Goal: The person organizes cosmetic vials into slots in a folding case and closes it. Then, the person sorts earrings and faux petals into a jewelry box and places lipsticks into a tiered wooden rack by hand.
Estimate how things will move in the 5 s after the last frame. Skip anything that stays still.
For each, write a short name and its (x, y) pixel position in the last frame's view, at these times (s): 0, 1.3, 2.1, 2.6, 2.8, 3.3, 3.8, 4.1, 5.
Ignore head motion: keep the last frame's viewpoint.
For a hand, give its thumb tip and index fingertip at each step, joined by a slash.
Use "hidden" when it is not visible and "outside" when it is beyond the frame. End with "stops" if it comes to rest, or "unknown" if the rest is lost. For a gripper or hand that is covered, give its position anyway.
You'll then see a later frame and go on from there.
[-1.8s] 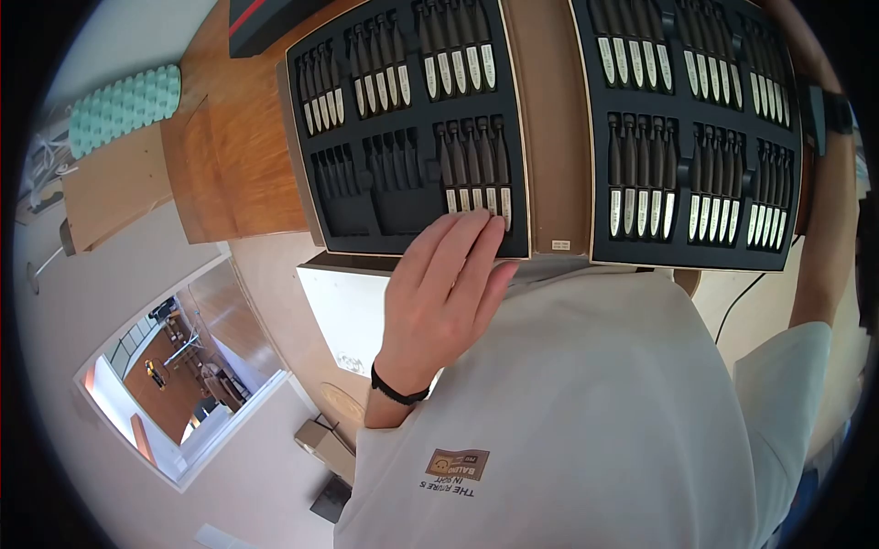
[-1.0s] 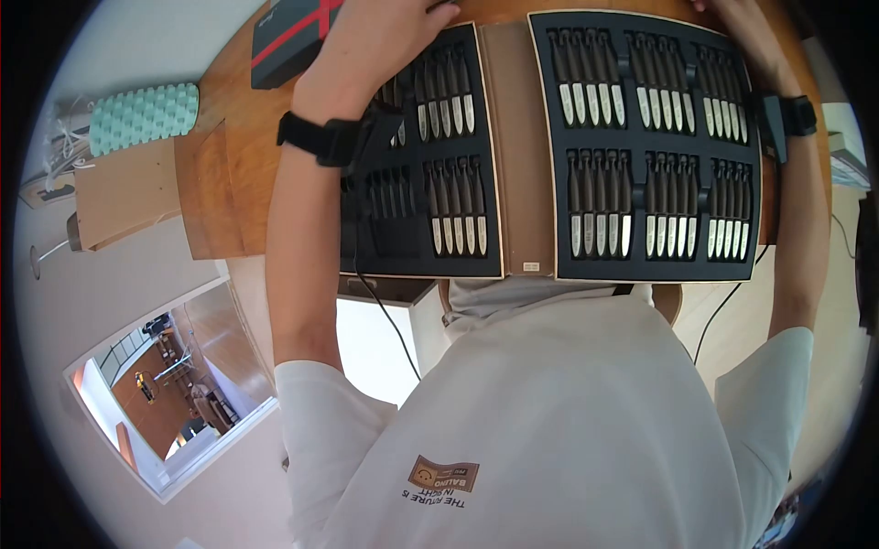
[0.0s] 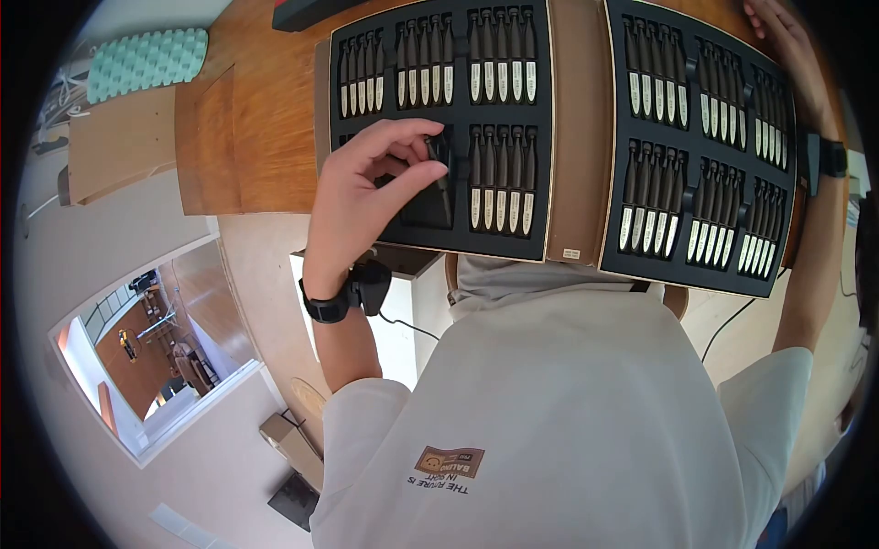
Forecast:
dark vial with silver label: hidden hidden hidden hidden hidden (473, 4) (434, 177) stops
left hand: (436, 174)/(438, 130) (441, 216)/(446, 160) (441, 224)/(445, 166) (450, 125)/(460, 87) outside outside (432, 184)/(430, 129) (432, 199)/(437, 130) (431, 210)/(432, 157)

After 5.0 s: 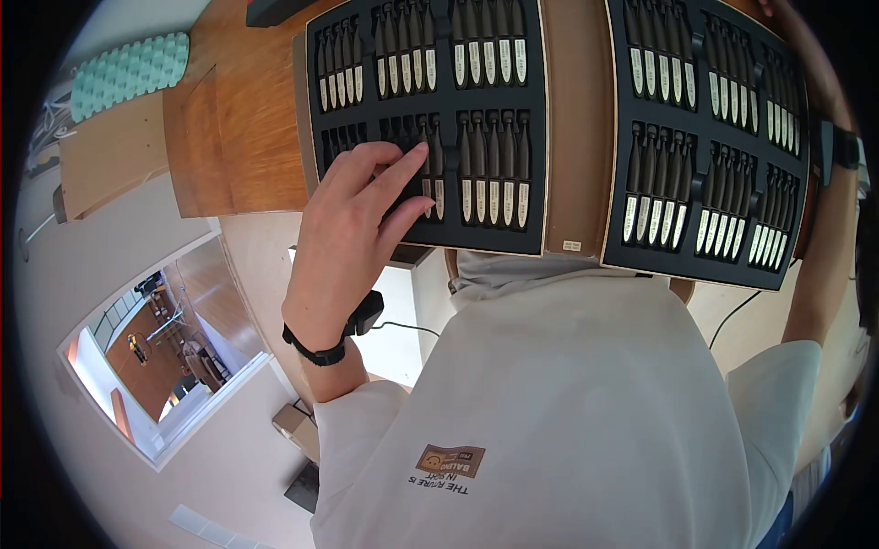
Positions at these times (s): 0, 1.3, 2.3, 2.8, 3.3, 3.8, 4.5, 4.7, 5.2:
left hand: (419, 205)/(417, 150) (423, 189)/(432, 153) (435, 216)/(430, 199) (437, 218)/(432, 203) (379, 118)/(367, 83) outside outside outside outside

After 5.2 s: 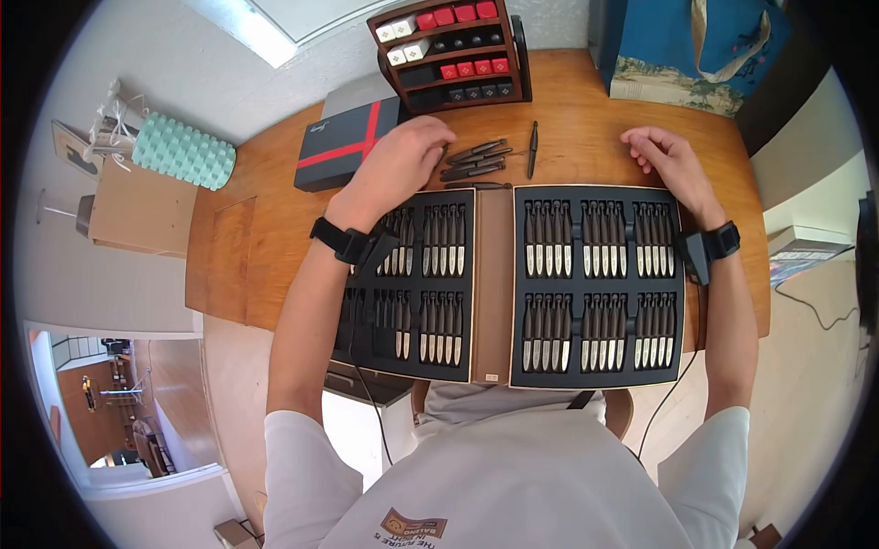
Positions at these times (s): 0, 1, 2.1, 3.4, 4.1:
dark vial with silver label: (444, 154) (377, 306) (392, 323) (394, 302) (393, 315)
left hand: (443, 154)/(450, 141) (367, 313)/(380, 278) (386, 334)/(389, 309) (401, 334)/(398, 313) (410, 351)/(411, 331)

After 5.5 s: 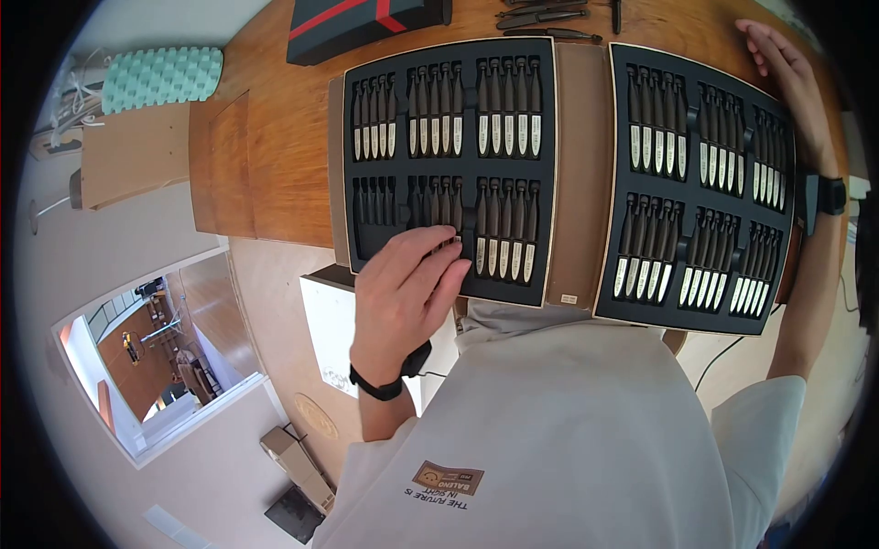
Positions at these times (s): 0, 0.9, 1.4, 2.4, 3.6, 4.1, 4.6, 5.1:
dark vial with silver label: (615, 12) (556, 58) (505, 102) (425, 222) (425, 192) (428, 225) stops
left hand: (454, 260)/(452, 243) outside (512, 92)/(534, 31) (417, 237)/(417, 192) (443, 245)/(445, 215) (440, 215)/(435, 196) (598, 45)/(591, 31) outside

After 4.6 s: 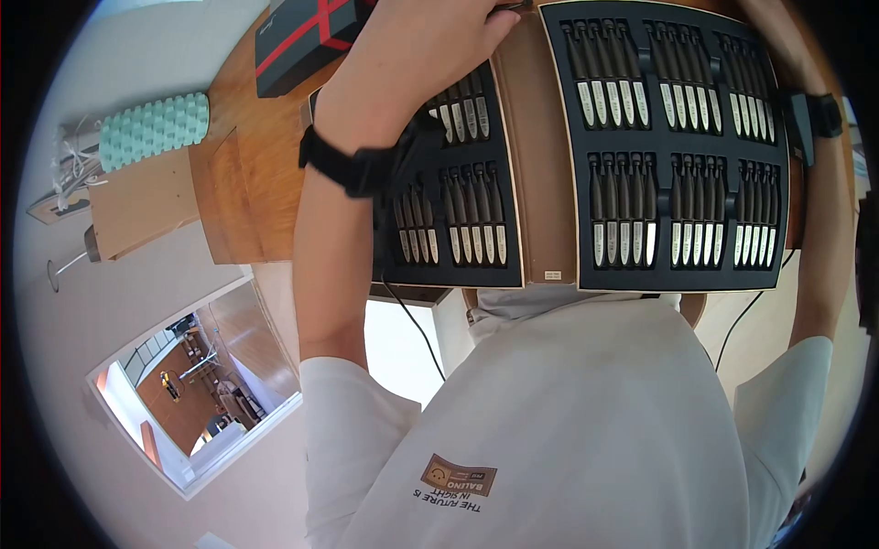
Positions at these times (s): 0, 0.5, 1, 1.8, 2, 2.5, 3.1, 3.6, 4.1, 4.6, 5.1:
dark vial with silver label: hidden hidden (378, 245) (392, 220) stops
left hand: (515, 11)/outside outside (361, 228)/(370, 208) (385, 221)/(375, 190) (389, 233)/(378, 203) (390, 232)/(383, 206) (406, 282)/(403, 263) (403, 271)/(400, 257) (436, 65)/(436, 40) outside (331, 212)/(329, 183)

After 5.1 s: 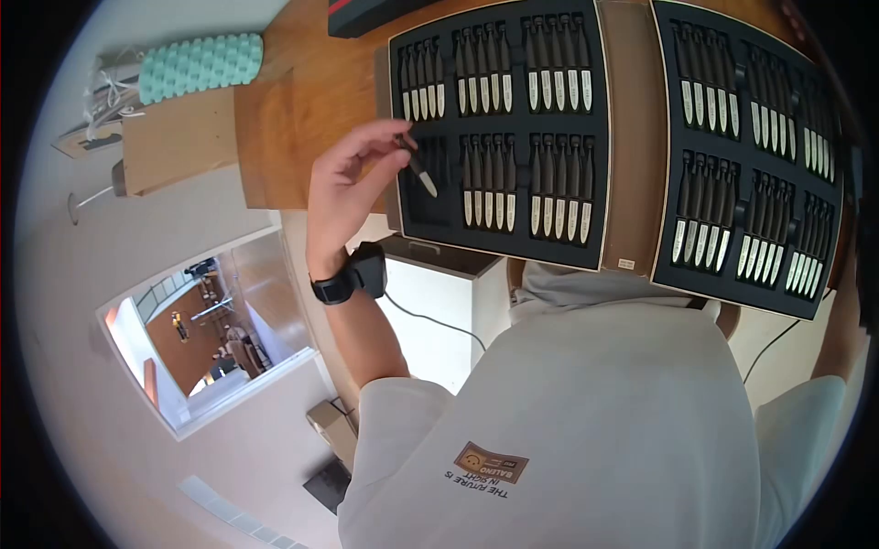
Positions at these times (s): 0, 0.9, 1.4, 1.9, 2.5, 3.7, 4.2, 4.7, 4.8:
dark vial with silver label: (419, 167) (446, 181) (448, 180) (442, 174) stops
dark vial with silver label: hidden hidden hidden hidden (476, 1) (424, 184) (428, 155) (426, 161) (426, 162)
left hand: (402, 160)/(405, 128) (442, 199)/(442, 159) (442, 214)/(442, 163) outside (466, 12)/outside (427, 204)/(424, 168) (426, 194)/(429, 166) (449, 210)/(438, 181) (443, 214)/(440, 180)

